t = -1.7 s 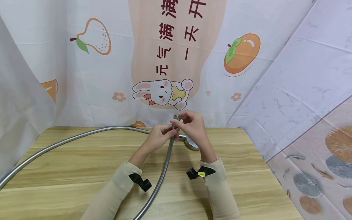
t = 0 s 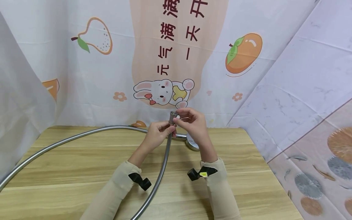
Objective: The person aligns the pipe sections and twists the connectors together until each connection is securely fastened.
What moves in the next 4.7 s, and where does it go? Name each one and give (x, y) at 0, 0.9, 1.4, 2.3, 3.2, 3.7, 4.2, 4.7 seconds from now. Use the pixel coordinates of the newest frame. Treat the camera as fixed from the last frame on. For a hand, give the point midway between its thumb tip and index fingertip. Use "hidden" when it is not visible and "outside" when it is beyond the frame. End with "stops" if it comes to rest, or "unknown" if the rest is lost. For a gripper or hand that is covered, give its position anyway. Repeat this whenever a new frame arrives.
flexible metal shower hose: (164, 166) (164, 166) (163, 166) (164, 166) (168, 166) (170, 166) (171, 167) (168, 169)
right hand: (174, 117) (173, 117) (173, 117) (174, 117) (177, 117) (179, 115) (182, 114) (182, 114)

